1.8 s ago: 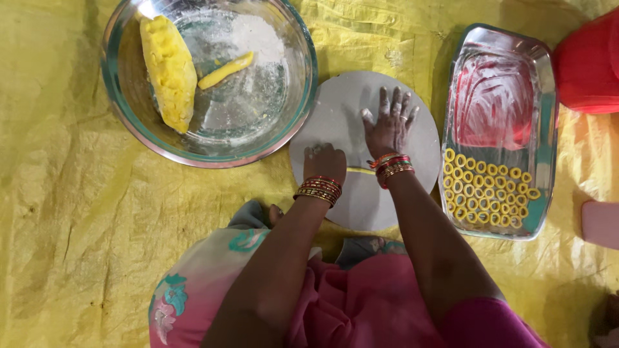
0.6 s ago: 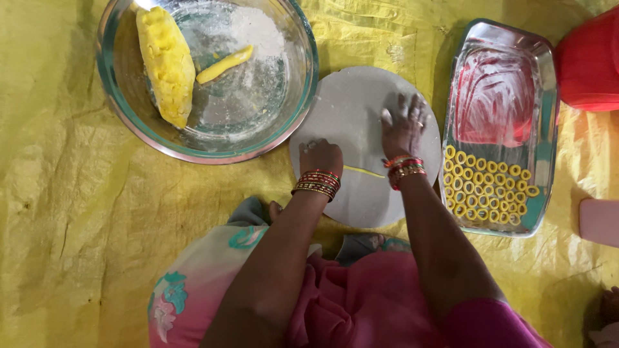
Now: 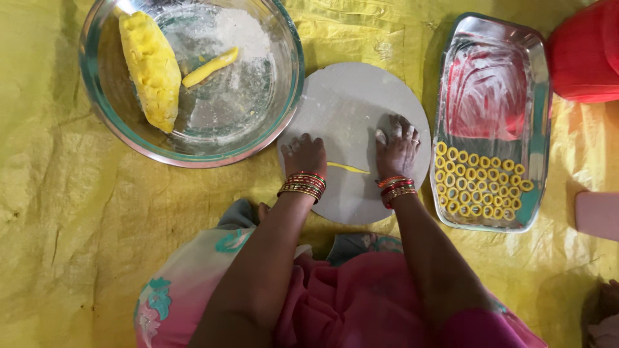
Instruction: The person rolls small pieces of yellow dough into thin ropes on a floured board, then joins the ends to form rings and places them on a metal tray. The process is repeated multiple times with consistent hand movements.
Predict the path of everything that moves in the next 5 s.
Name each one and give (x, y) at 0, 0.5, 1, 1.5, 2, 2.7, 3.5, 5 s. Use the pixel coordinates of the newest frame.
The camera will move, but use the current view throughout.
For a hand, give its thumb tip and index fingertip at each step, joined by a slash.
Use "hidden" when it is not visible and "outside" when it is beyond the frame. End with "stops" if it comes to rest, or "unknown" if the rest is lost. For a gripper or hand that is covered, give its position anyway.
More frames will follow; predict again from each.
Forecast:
yellow dough rope shaped into a ring: (348, 168) (344, 163) (345, 158) (345, 153) (348, 152) (356, 141) (356, 134) (398, 152)
left hand: (317, 151)/(314, 148) (320, 146)/(316, 145) (335, 149)/(333, 150) (346, 160)/(342, 151) (345, 151)/(343, 149) (348, 132)/(351, 132) (357, 151)/(353, 144) (394, 153)/(391, 142)
right hand: (377, 133)/(392, 113) (352, 170)/(354, 158) (351, 164)/(346, 153) (355, 158)/(350, 149) (355, 159)/(352, 150) (371, 145)/(361, 144) (365, 143)/(358, 125) (402, 167)/(392, 151)

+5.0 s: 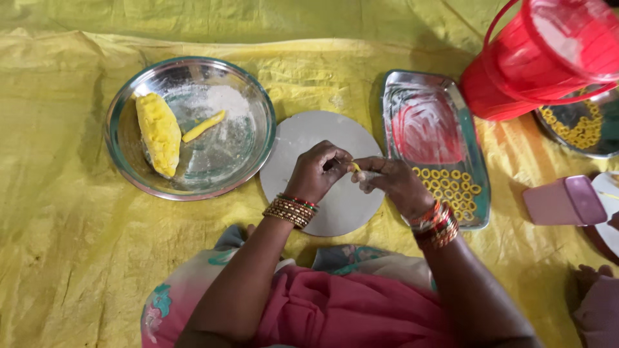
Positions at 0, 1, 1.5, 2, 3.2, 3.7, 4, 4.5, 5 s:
left hand: (350, 167)/(347, 159) (345, 169)/(347, 156) (349, 165)/(346, 154) (350, 164)/(349, 155) (352, 165)/(353, 156) (347, 167)/(351, 144) (352, 170)/(356, 154) (354, 173)/(357, 161) (350, 166)/(351, 160)
right hand: (361, 179)/(353, 169) (358, 167)/(360, 154) (355, 162)/(360, 152) (364, 161)/(353, 161) (361, 161)/(351, 164) (366, 163)/(352, 162) (361, 164)/(351, 164) (360, 165)/(352, 170) (355, 169)/(352, 168)

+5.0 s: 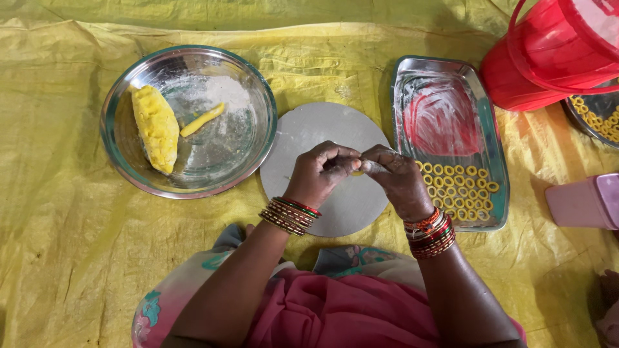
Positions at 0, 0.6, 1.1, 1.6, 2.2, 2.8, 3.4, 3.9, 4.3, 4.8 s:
left hand: (355, 164)/(356, 158) (351, 161)/(355, 154) (351, 161)/(352, 148) (350, 157)/(353, 142) (354, 164)/(357, 155) (360, 168)/(355, 162) (350, 157)/(357, 159) (351, 162)/(354, 172) (352, 167)/(354, 170) (354, 165)/(352, 157)
right hand: (361, 167)/(357, 166) (362, 169)/(360, 163) (367, 162)/(360, 160) (365, 166)/(365, 157) (371, 165)/(373, 149) (363, 170)/(366, 159) (365, 168)/(367, 158) (365, 170)/(368, 153) (371, 165)/(360, 159) (363, 173)/(361, 166)

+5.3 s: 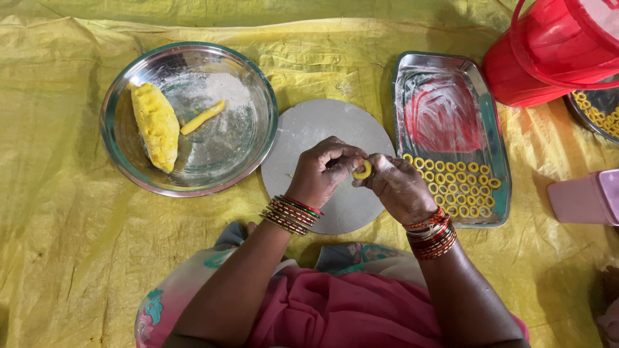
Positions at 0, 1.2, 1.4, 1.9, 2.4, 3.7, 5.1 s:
left hand: (358, 161)/(362, 156) (358, 163)/(364, 153) (360, 168)/(366, 158) (363, 168)/(366, 157) (363, 169)/(363, 159) (363, 171)/(365, 159) (364, 175)/(358, 171)
right hand: (381, 157)/(365, 162) (372, 168)/(364, 161) (377, 161)/(368, 157) (378, 162)/(367, 158) (380, 160)/(365, 159) (380, 159)/(367, 161) (371, 170)/(370, 168)

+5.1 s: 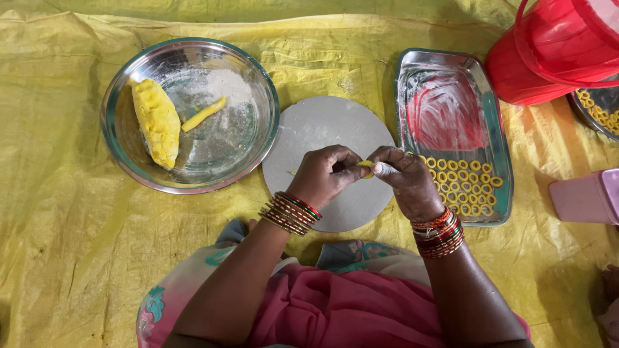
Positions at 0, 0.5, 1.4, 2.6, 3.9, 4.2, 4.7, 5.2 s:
yellow dough rope shaped into a ring: (367, 169) (371, 163) (370, 161) (369, 164) (378, 169) (374, 175) (376, 174) (409, 141)
left hand: (366, 172)/(360, 168) (355, 156)/(356, 142) (355, 155)/(360, 160) (360, 162)/(362, 167) (362, 173)/(368, 171) (362, 167)/(366, 176) (361, 166)/(365, 172) (333, 154)/(335, 159)
right hand: (373, 168)/(372, 165) (379, 163)/(377, 158) (379, 163)/(376, 157) (383, 165)/(372, 160) (395, 168)/(381, 161) (391, 170)/(382, 164) (390, 165)/(376, 161) (395, 144)/(381, 146)

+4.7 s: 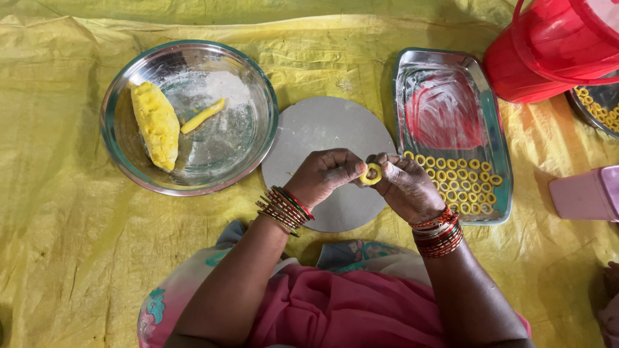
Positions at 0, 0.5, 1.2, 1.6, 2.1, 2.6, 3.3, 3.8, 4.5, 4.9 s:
yellow dough rope shaped into a ring: (370, 174) (391, 146) (519, 164) (500, 170) (497, 172) (489, 167) (470, 157) stops
short thin scrap of yellow dough: hidden (315, 181) (315, 181) (315, 181) (315, 181) (315, 181) (328, 177) hidden hidden hidden
left hand: (360, 166)/(364, 172) (332, 154)/(334, 160) (310, 168)/(308, 168) (306, 174)/(304, 175) (307, 174)/(305, 175) (323, 167)/(315, 165) (324, 128)/(299, 139) (328, 130)/(320, 132) (335, 136)/(325, 135) (338, 133)/(328, 131)
right hand: (389, 165)/(375, 161) (394, 144)/(379, 146) (506, 171)/(508, 167) (500, 180)/(501, 182) (509, 182)/(500, 180) (468, 158)/(467, 152) (336, 182)/(337, 176) (312, 153)/(301, 146) (333, 140)/(316, 131) (339, 137)/(318, 132)

